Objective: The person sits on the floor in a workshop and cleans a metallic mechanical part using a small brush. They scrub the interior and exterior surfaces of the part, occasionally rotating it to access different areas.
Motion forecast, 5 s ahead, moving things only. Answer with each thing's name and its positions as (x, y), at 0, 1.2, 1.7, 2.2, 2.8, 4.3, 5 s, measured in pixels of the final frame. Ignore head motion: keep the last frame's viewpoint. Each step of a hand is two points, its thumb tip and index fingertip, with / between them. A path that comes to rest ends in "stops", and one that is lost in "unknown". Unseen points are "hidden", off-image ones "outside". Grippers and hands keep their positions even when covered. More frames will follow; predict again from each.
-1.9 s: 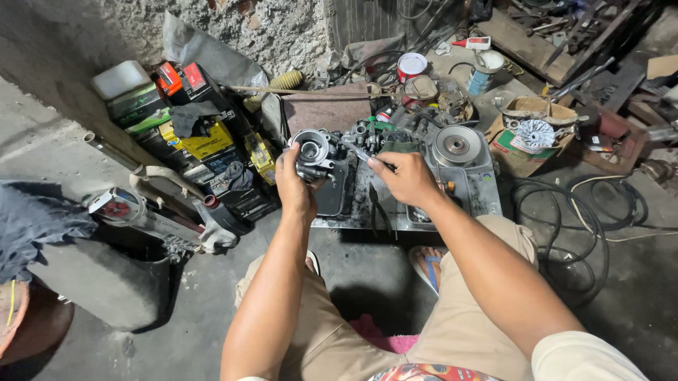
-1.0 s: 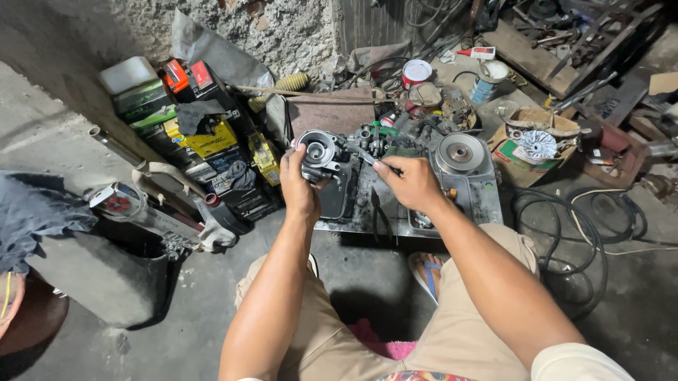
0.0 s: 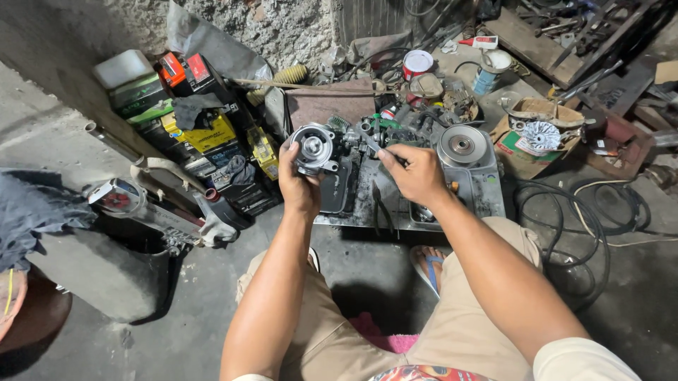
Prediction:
silver metal carburetor body: (315, 150) (319, 147) (321, 140) (322, 136) (317, 137) (308, 140) (310, 135)
small green-handled brush: (376, 148) (371, 151) (374, 148) (373, 148) (374, 145) (361, 177) (359, 192)
left hand: (293, 142)/(296, 137) (290, 141)/(309, 139) (321, 135)/(303, 131) (336, 138)/(314, 130) (309, 131)/(306, 133) (294, 133)/(290, 141) (298, 133)/(297, 144)
right hand: (385, 154)/(383, 161) (383, 157)/(382, 166) (382, 155)/(381, 164) (382, 156)/(380, 166) (383, 153)/(384, 162) (370, 186)/(371, 180) (368, 196)/(376, 193)

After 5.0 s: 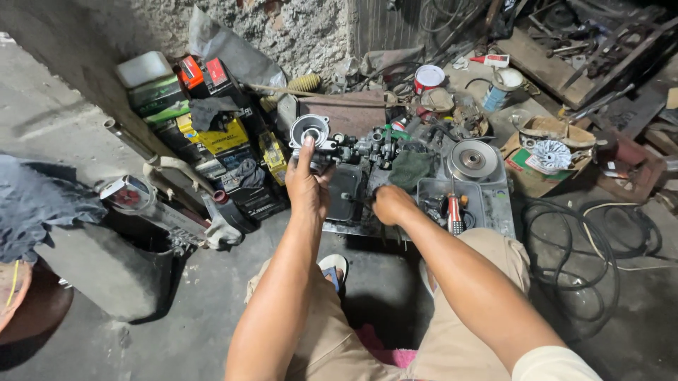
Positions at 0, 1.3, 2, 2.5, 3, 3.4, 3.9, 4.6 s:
small green-handled brush: (366, 200) (368, 211) (398, 134) (371, 150) (363, 150) (364, 154) stops
left hand: (308, 139)/(307, 150) (311, 141)/(306, 150) (305, 139)/(302, 149) (308, 139)/(303, 146) (318, 140)/(306, 142) (328, 143)/(303, 139) stops
right hand: (374, 204)/(382, 201) (377, 211)/(384, 211) (407, 147)/(407, 149) (385, 158)/(384, 163) (381, 160)/(382, 162) (385, 163)/(384, 170) (382, 169)/(383, 165) (385, 168)/(388, 163)

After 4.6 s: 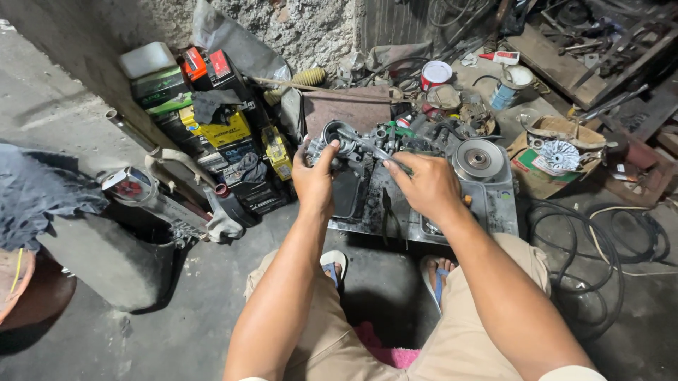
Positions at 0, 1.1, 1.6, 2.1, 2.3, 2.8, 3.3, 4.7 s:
small green-handled brush: (375, 151) (377, 156) (381, 155) (373, 159) (376, 159) (378, 162) (380, 161) (384, 170)
left hand: (339, 141)/(310, 142) (347, 145)/(309, 135) (337, 141)/(310, 136) (340, 142)/(305, 136) (345, 143)/(310, 135) (352, 149)/(314, 133) (354, 153)/(315, 132) (365, 163)/(327, 130)
right hand: (392, 166)/(394, 162) (395, 164)/(391, 179) (399, 168)/(399, 164) (396, 176)/(394, 175) (394, 173)/(392, 173) (394, 174)/(398, 177) (395, 175)/(396, 170) (390, 178)/(396, 183)

